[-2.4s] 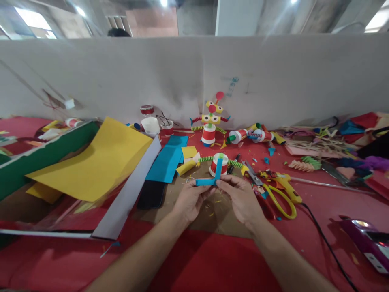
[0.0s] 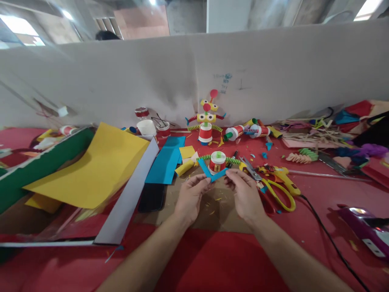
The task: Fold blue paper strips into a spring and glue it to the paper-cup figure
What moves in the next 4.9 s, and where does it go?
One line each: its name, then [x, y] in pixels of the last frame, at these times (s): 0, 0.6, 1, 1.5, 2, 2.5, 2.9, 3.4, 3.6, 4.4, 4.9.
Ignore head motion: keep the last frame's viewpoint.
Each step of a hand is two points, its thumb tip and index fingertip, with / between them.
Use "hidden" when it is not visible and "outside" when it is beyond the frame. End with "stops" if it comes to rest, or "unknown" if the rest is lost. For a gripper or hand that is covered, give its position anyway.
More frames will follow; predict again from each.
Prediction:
right hand: [229, 171]/[228, 174] [215, 179]/[212, 179] [215, 181]/[211, 180] [213, 183]/[210, 180] [216, 180]/[214, 178] [215, 180]/[214, 178] [215, 180]/[215, 181] [216, 179]/[216, 182] [217, 178]/[218, 181] [214, 182]/[215, 184] [214, 182]/[209, 181]

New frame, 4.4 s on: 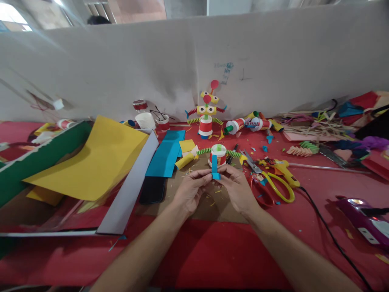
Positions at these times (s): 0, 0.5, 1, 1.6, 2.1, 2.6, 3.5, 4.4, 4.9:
left hand: [213, 176]/[212, 171] [211, 173]/[209, 168] [211, 172]/[210, 165] [208, 170]/[206, 169] [211, 170]/[208, 168] [213, 172]/[212, 170] [211, 171]/[210, 170] [215, 175]/[216, 169] [214, 173]/[216, 169]
right hand: [214, 174]/[215, 176] [213, 175]/[208, 173] [215, 173]/[212, 173] [214, 172]/[213, 174] [213, 173]/[212, 170] [215, 172]/[212, 168] [213, 172]/[211, 168] [215, 172]/[214, 171] [215, 172]/[214, 171]

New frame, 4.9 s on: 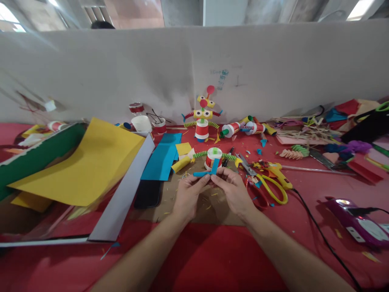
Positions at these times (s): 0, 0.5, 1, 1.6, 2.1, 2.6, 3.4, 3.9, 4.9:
left hand: [210, 176]/[212, 173] [199, 172]/[197, 160] [213, 182]/[212, 172] [209, 177]/[208, 175] [209, 175]/[208, 171] [207, 174]/[206, 173] [211, 171]/[207, 171] [212, 176]/[209, 174] [212, 176]/[208, 174]

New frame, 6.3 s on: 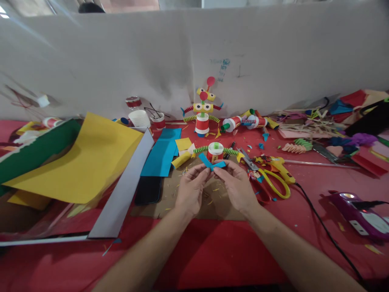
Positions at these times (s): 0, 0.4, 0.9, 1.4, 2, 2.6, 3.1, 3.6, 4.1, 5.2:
left hand: [210, 168]/[209, 165] [211, 170]/[210, 165] [213, 170]/[212, 169] [212, 170]/[210, 170] [213, 172]/[213, 172] [211, 171]/[211, 171] [210, 171]/[208, 169] [211, 173]/[209, 169] [213, 173]/[211, 169] [215, 171]/[214, 165]

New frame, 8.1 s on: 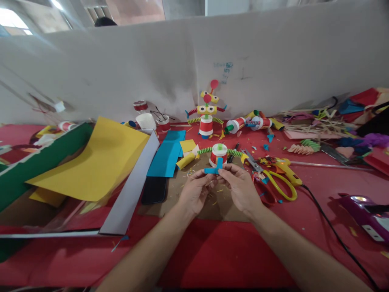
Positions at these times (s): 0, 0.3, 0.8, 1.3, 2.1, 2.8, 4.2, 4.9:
right hand: [218, 169]/[220, 168] [217, 171]/[218, 168] [217, 171]/[214, 165] [213, 175]/[210, 163] [218, 169]/[216, 166] [216, 171]/[215, 168] [219, 169]/[218, 167] [217, 172]/[215, 169]

